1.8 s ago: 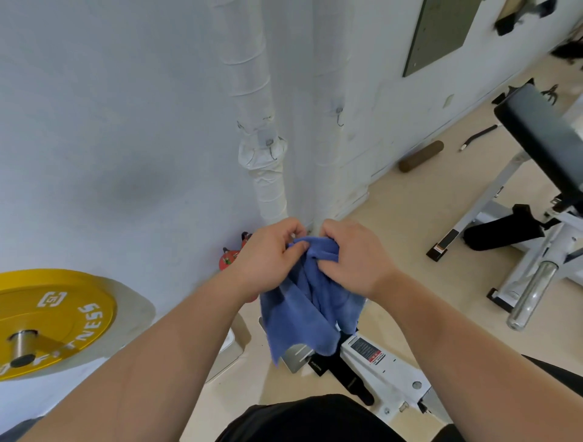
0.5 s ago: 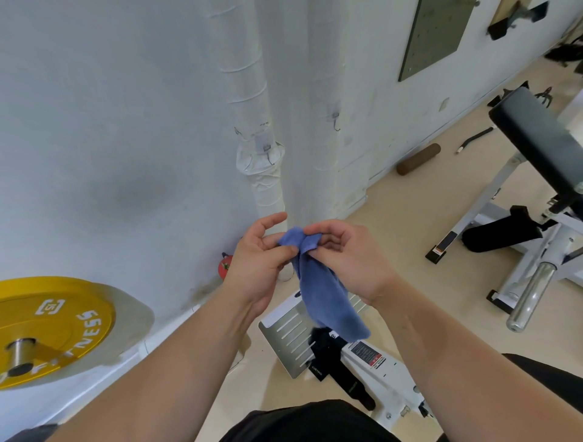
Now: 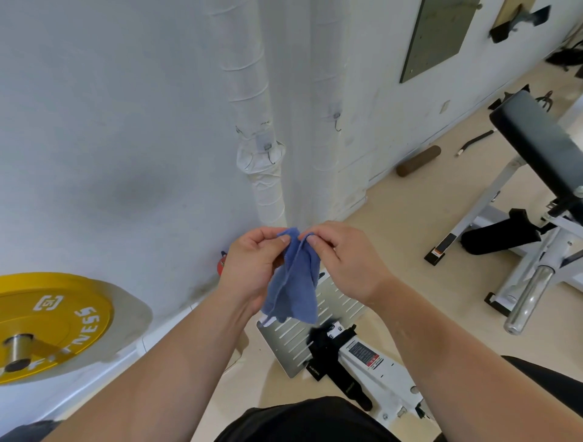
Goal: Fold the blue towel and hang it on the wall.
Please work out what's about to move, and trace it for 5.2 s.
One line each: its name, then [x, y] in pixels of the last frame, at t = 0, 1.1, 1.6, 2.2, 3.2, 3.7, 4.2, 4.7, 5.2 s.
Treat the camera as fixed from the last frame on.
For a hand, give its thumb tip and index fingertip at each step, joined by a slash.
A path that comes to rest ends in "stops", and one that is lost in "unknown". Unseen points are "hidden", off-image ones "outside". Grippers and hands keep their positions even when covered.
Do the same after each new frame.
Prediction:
blue towel: [295, 281] [285, 271] [262, 259] [295, 254] [302, 293] [302, 294] [285, 275] [301, 260] [323, 270]
left hand: [286, 239]/[291, 235] [252, 214]/[264, 206] [197, 208]/[209, 199] [211, 222]/[225, 210] [289, 234]/[298, 237] [292, 242]/[309, 244] [260, 229]/[274, 233] [244, 229]/[257, 232] [308, 230]/[321, 195]
right hand: [312, 238]/[301, 244] [316, 267]/[328, 271] [341, 267]/[350, 267] [368, 211]/[371, 203] [309, 250]/[290, 232] [300, 246]/[304, 242] [322, 263]/[327, 259] [323, 222]/[327, 213] [317, 220]/[319, 192]

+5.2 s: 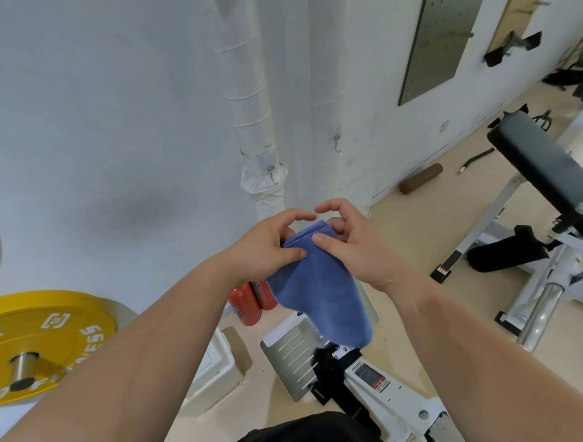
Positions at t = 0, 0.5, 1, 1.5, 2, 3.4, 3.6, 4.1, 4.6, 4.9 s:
blue towel: [321, 287] [283, 279] [291, 270] [307, 274] [298, 279] [301, 258] [310, 253] [304, 246] [260, 195] [262, 182]
left hand: [306, 248]/[318, 215] [240, 214]/[257, 217] [224, 249]/[240, 238] [298, 261]/[310, 251] [287, 275]/[301, 252] [282, 278]/[279, 230] [287, 277]/[289, 235] [285, 251]/[284, 223] [248, 200]/[251, 189] [251, 199]/[253, 181]
right hand: [314, 238]/[315, 212] [315, 313]/[306, 305] [357, 265]/[359, 252] [318, 251]/[318, 237] [311, 259]/[308, 236] [324, 252]/[315, 223] [327, 272]/[319, 223] [319, 252]/[322, 240] [284, 191]/[277, 185] [283, 190]/[279, 182]

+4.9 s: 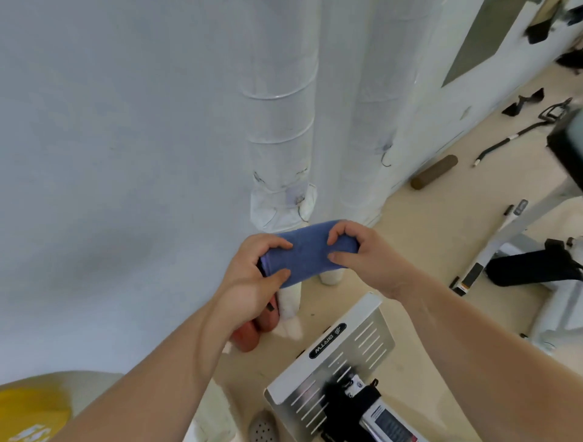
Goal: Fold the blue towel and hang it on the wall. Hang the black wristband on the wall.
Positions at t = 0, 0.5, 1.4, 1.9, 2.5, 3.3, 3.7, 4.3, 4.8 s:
blue towel: [306, 252] [298, 203] [298, 205] [296, 206] [301, 209] [304, 206] [300, 211] stops
left hand: [282, 272]/[290, 248] [280, 225]/[290, 221] [300, 222]/[291, 226] [298, 222]/[289, 228] [300, 230]/[296, 229] [297, 250]/[294, 221] [319, 269]/[317, 254] [362, 366]/[360, 349] [341, 415]/[344, 394]
right hand: [334, 257]/[332, 247] [321, 203]/[321, 203] [309, 220]/[320, 208] [309, 218]/[322, 208] [318, 204]/[325, 207] [325, 225]/[322, 203] [340, 242]/[335, 223] [393, 368]/[390, 361] [353, 425]/[357, 414]

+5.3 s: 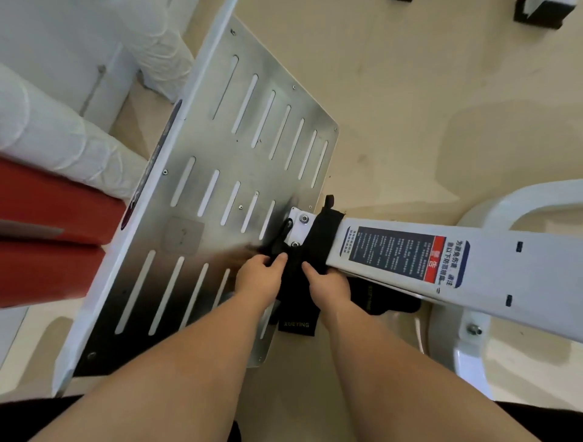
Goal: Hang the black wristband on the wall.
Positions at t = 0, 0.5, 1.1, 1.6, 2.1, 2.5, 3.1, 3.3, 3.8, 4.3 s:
black wristband: [288, 278] [277, 259] hidden hidden hidden hidden hidden hidden hidden hidden
black wristband: [316, 251] [339, 235] hidden hidden hidden hidden hidden hidden hidden hidden
left hand: [285, 254]/[277, 261] [266, 261]/[276, 260] unknown
right hand: [303, 260]/[309, 267] [298, 257]/[308, 281] unknown

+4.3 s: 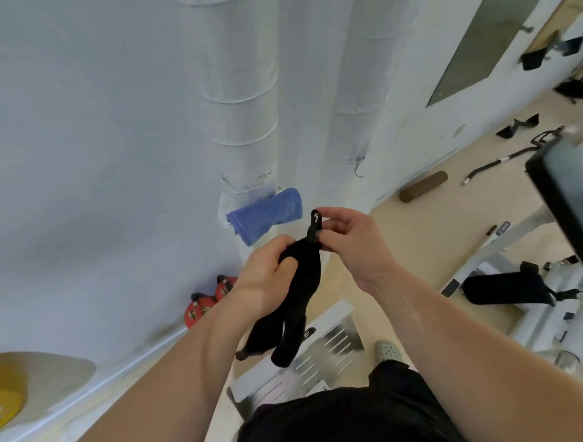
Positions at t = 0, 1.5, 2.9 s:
black wristband: [286, 293] [392, 229] [367, 208]
black wristband: [302, 287] [397, 226] [371, 208]
left hand: [289, 256]/[302, 255] [385, 192]/[392, 199] [352, 186]/[343, 187]
right hand: [319, 237]/[313, 214] [387, 193]/[385, 186] [362, 181]/[358, 178]

